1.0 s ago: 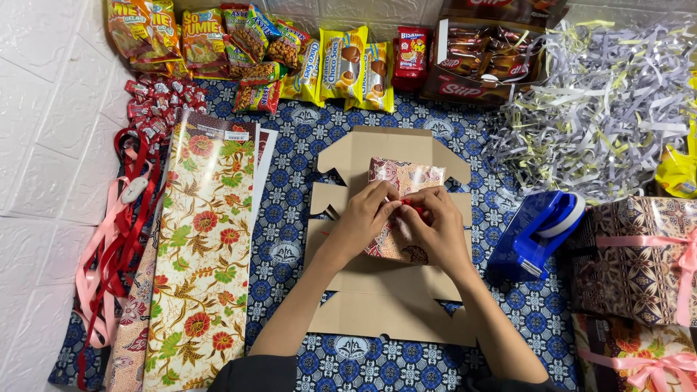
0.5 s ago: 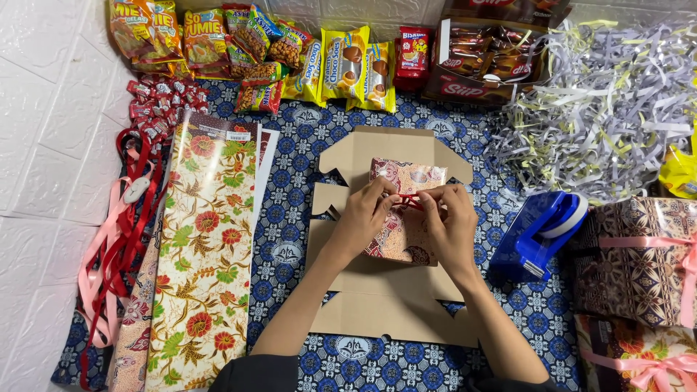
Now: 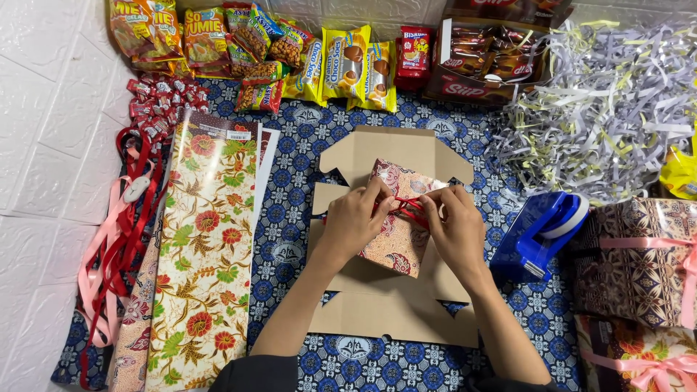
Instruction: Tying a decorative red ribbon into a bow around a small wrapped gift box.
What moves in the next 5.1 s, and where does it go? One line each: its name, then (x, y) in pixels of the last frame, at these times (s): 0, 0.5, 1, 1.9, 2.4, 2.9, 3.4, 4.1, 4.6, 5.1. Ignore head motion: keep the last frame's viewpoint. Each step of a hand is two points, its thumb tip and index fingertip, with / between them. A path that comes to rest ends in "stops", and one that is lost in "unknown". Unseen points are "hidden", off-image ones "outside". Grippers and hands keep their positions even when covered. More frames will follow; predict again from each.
red satin ribbon: (404, 204) (402, 204) (403, 206) (394, 221) (399, 222) (400, 220) (399, 216) (402, 210) stops
left hand: (389, 201)/(384, 197) (377, 196)/(374, 197) (377, 206)/(375, 201) (390, 242)/(384, 229) (388, 221)/(389, 222) (381, 210)/(385, 204) (392, 240)/(384, 235) (369, 208)/(374, 192) (380, 206)/(375, 207) (389, 209)/(382, 206)
right hand: (425, 197)/(427, 202) (428, 203)/(430, 209) (430, 202)/(432, 211) (405, 236)/(390, 221) (401, 233)/(400, 242) (424, 226)/(425, 247) (421, 230)/(424, 229) (441, 213)/(430, 188) (423, 201)/(427, 199) (415, 209)/(424, 208)

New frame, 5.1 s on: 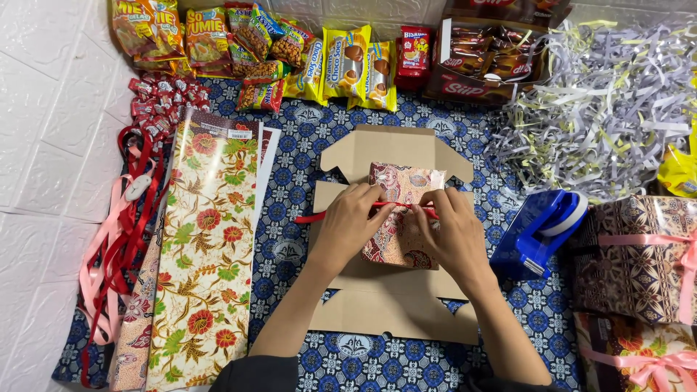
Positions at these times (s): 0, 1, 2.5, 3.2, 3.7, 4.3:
left hand: (390, 206)/(383, 204) (394, 213)/(394, 211) (392, 208)/(379, 213) (387, 202)/(380, 213) (393, 191)/(387, 214) (389, 199)/(397, 198)
right hand: (415, 206)/(424, 205) (408, 214)/(407, 212) (423, 214)/(420, 218) (398, 221)/(394, 221) (402, 213)/(396, 212) (413, 209)/(401, 200)

